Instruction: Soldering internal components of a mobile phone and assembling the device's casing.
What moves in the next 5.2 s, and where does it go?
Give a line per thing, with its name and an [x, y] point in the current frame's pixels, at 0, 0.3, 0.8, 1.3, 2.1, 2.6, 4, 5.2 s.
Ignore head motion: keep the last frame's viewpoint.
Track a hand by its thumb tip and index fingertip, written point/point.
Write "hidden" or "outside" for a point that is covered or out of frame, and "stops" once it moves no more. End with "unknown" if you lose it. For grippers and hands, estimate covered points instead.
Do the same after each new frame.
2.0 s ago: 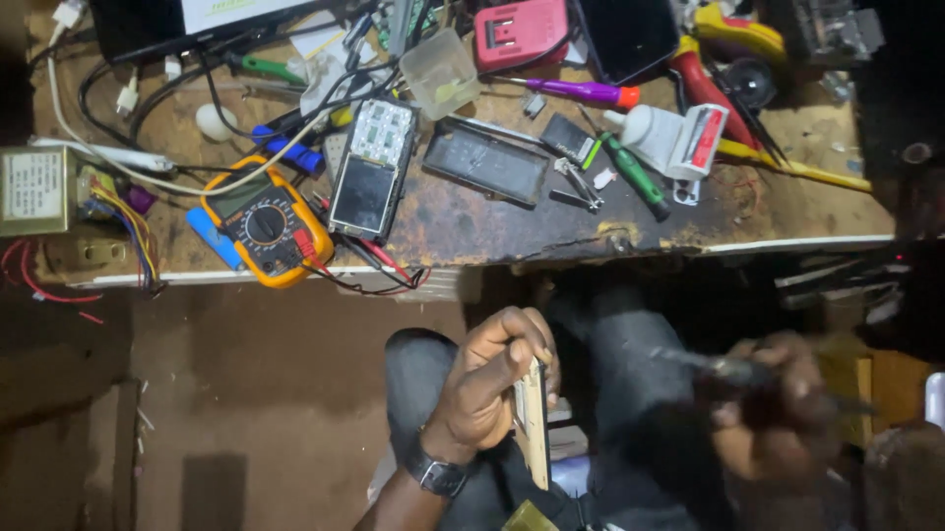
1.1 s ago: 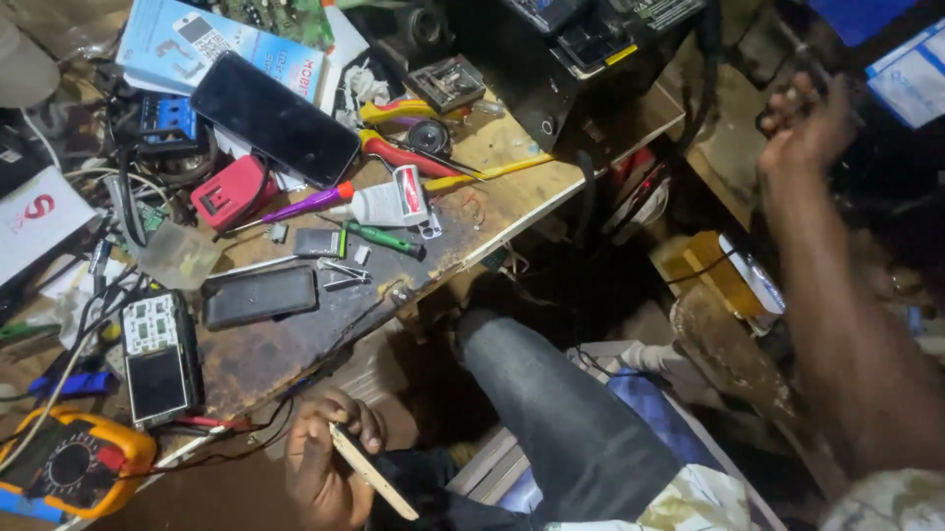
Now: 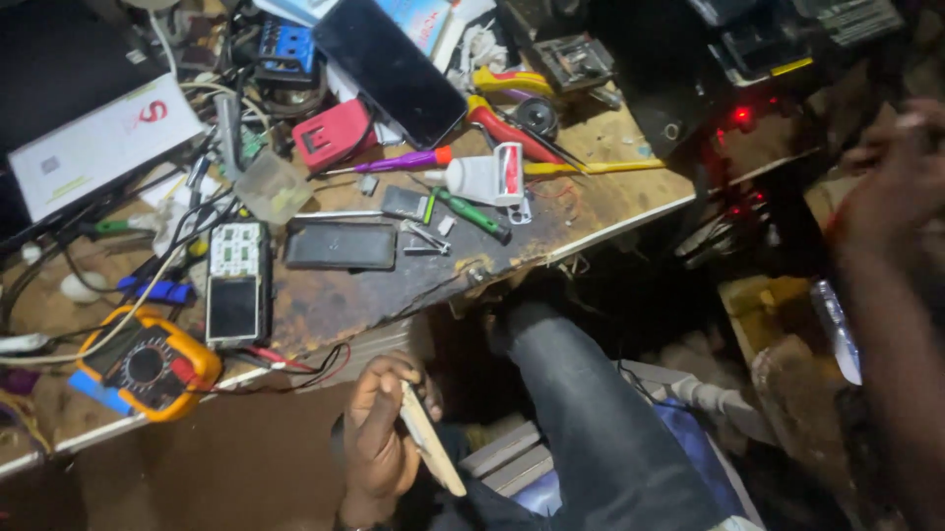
gold keypad phone: [430, 440] [430, 425] [412, 417] [412, 408] [407, 406] [410, 411] [412, 395] [415, 396]
metal nail clipper: [425, 239] [425, 239] [425, 252] [450, 375] [446, 385] [442, 386] [460, 393] [459, 381]
left hand: [391, 377]/[412, 383] [388, 366]/[411, 372] [362, 364]/[398, 352] [387, 362]/[418, 354] [387, 363]/[419, 358] [392, 361]/[421, 357] [393, 370]/[421, 357] [386, 385]/[420, 366]
right hand: [910, 118]/[909, 113] [484, 288]/[468, 259] [420, 268]/[422, 253] [439, 400]/[440, 358] [443, 408]/[434, 372] [443, 391]/[423, 379] [445, 405]/[452, 372] [439, 392]/[449, 369]

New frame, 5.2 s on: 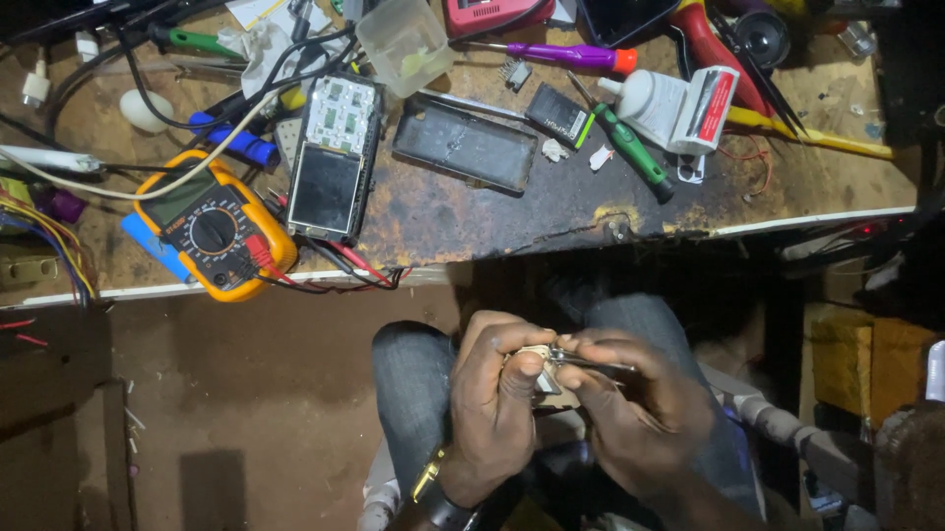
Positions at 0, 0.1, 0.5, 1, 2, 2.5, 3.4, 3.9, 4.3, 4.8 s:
gold keypad phone: [548, 378] [550, 379] [545, 378] [545, 380] [549, 380] [554, 394] [547, 390] [551, 394] [557, 390] [553, 410]
metal nail clipper: [585, 364] [588, 362] [587, 371] [584, 385] [592, 382] [577, 384] [571, 365] [589, 364] [595, 364] [604, 362]
left hand: [525, 359]/[549, 338] [527, 360]/[548, 337] [524, 358]/[549, 340] [527, 367]/[551, 344] [528, 366]/[552, 346] [534, 350]/[553, 337] [537, 333]/[555, 332] [542, 341]/[557, 335] [543, 358]/[553, 337] [517, 347]/[554, 347]
right hand: [566, 375]/[587, 353] [564, 375]/[589, 349] [561, 389]/[593, 352] [555, 393]/[595, 371] [558, 403]/[590, 366] [570, 401]/[581, 372] [593, 393]/[567, 356] [580, 365]/[579, 352] [572, 370]/[591, 353] [576, 371]/[601, 339]

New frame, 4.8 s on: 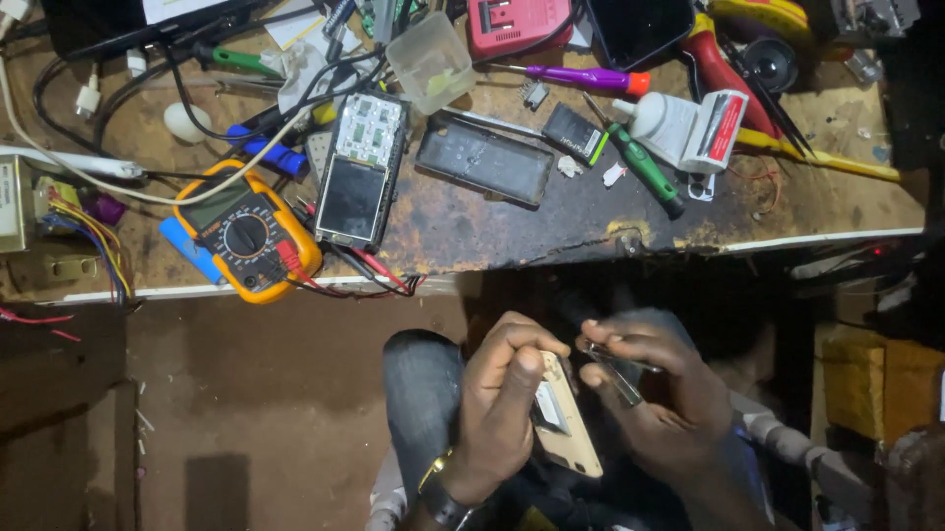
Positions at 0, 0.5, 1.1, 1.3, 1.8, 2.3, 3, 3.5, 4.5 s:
gold keypad phone: [564, 414] [557, 425] [546, 437] [544, 401] [525, 361] [553, 311] [549, 341] [538, 331] [476, 305]
metal nail clipper: [614, 367] [604, 388] [607, 373] [637, 230] [599, 151] [569, 86] stops
black phone back cover: [484, 159] [484, 159] [484, 159] [484, 159] [484, 159] [484, 159] [484, 159] [484, 159] [499, 298]
left hand: [531, 352]/[565, 355] [522, 349]/[556, 346] [519, 349]/[553, 365] [503, 325]/[541, 321] [464, 303]/[490, 295] [475, 303]/[486, 286] [568, 358]/[574, 331] [558, 350]/[563, 314] [444, 317]/[514, 283]
right hand: [587, 379]/[611, 347] [574, 400]/[599, 368] [585, 391]/[600, 357] [596, 243]/[636, 161] [526, 182]/[532, 166] [595, 308]/[585, 267] [572, 302]/[550, 265] [581, 310]/[552, 263] [523, 347]/[531, 316]

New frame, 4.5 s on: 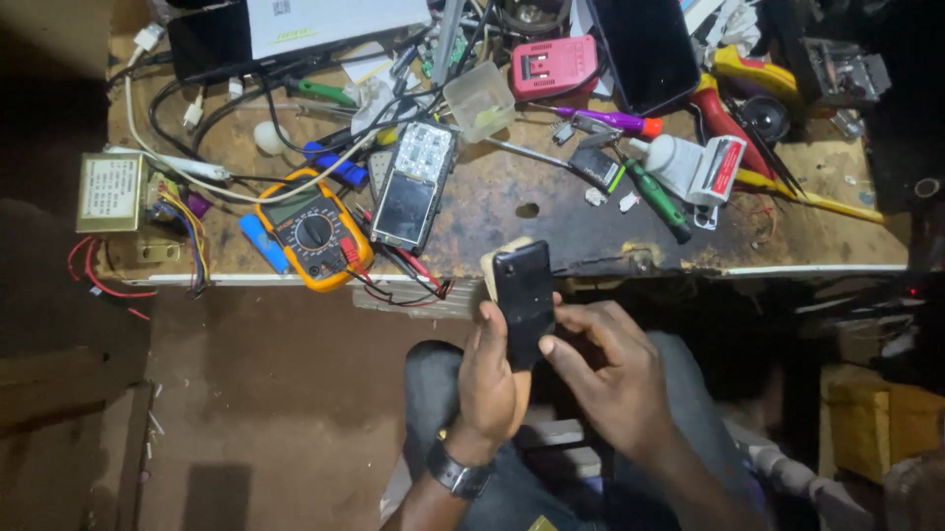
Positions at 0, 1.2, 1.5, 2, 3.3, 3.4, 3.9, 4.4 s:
gold keypad phone: [509, 302] [567, 337] [578, 340] [589, 349] [522, 322] [528, 323] [512, 326] [520, 327]
black phone back cover: [526, 302] [579, 335] [584, 344] [591, 354] [517, 324] [525, 323] [514, 320] [524, 321]
left hand: [482, 309]/[542, 287] [580, 357]/[601, 344] [587, 370]/[608, 338] [605, 378]/[612, 361] [526, 331]/[559, 304] [511, 334]/[566, 289] [479, 310]/[521, 290] [495, 320]/[531, 281]
right hand: [548, 342]/[556, 315] [604, 322]/[589, 283] [606, 332]/[593, 283] [618, 334]/[598, 312] [557, 369]/[555, 335] [565, 360]/[564, 379] [544, 398]/[554, 347] [551, 380]/[554, 346]

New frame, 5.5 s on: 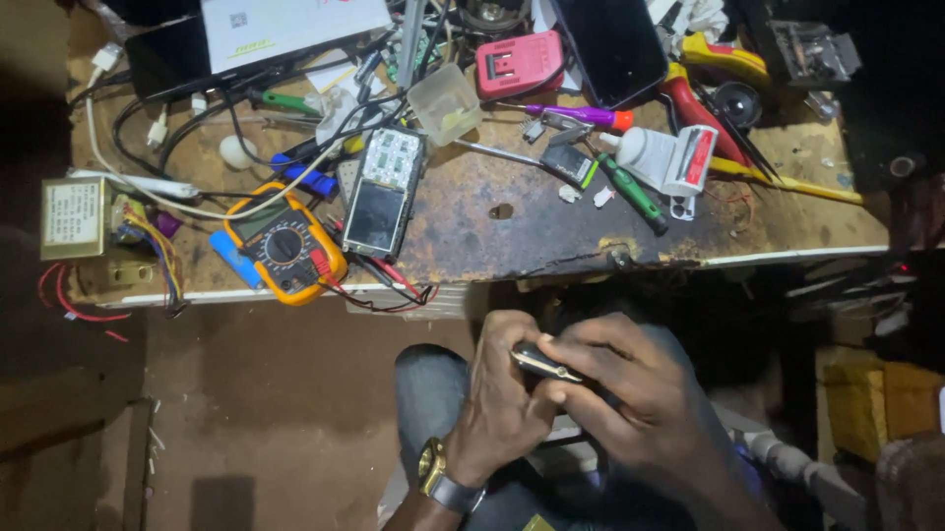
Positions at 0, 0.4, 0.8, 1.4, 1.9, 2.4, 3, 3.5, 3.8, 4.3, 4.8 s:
gold keypad phone: [549, 367] [562, 373] [535, 355] [494, 342] [499, 342] [497, 343] [493, 340] [491, 340] [512, 340] [519, 346] [502, 288]
black phone back cover: [554, 360] [565, 366] [541, 349] [498, 337] [503, 336] [502, 338] [499, 336] [497, 336] hidden hidden hidden
left hand: [555, 389]/[538, 337] [561, 385]/[547, 341] [563, 377]/[521, 314] [467, 317]/[480, 302] [476, 323]/[481, 303] [479, 317]/[484, 298] [467, 312]/[485, 298] [468, 312]/[483, 300] [492, 313]/[494, 302] [519, 327]/[510, 301] [478, 303]/[492, 286]
right hand: [550, 389]/[543, 344] [551, 392]/[547, 348] [544, 395]/[540, 335] [534, 399]/[533, 358] [530, 394]/[535, 358] [515, 418]/[531, 358] [529, 403]/[549, 370] [541, 397]/[540, 373] [535, 376]/[526, 347] [547, 363]/[525, 369] [522, 314]/[496, 289]

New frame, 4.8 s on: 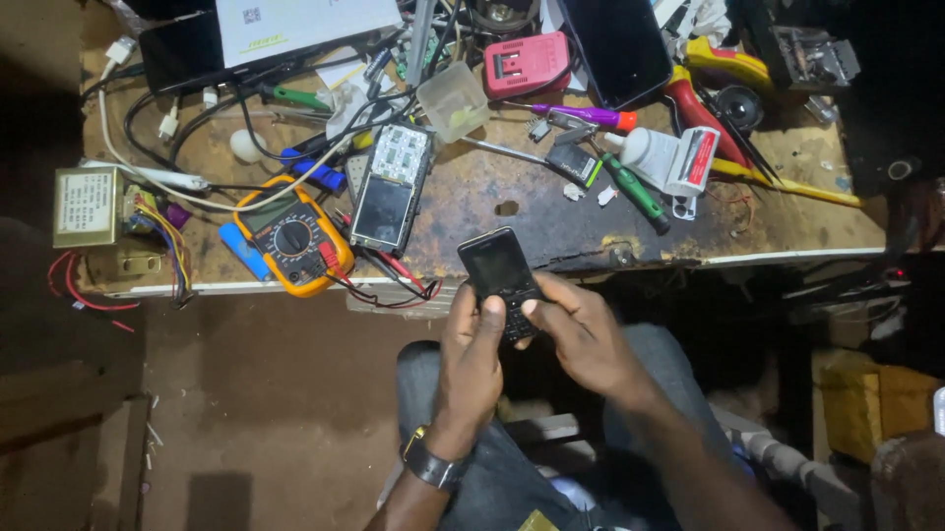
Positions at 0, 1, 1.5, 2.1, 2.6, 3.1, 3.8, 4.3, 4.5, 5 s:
gold keypad phone: [505, 285] [515, 291] [522, 293] [497, 303] [504, 303] [502, 311] [496, 282] [493, 274] [493, 271] [497, 261]
left hand: [481, 298]/[494, 283] [492, 298]/[506, 280] [498, 300]/[511, 280] [533, 319]/[501, 292] [544, 317]/[505, 286] [551, 316]/[509, 292] [519, 296]/[495, 269] [514, 294]/[495, 266] [510, 292]/[487, 262] [508, 294]/[489, 248]
right hand: [525, 309]/[499, 285] [536, 313]/[509, 287] [533, 323]/[511, 292] [559, 264]/[542, 240] [524, 231]/[519, 230] [524, 228]/[518, 232] [529, 225]/[528, 246] [525, 228]/[528, 255] [523, 228]/[530, 259] [530, 238]/[530, 258]

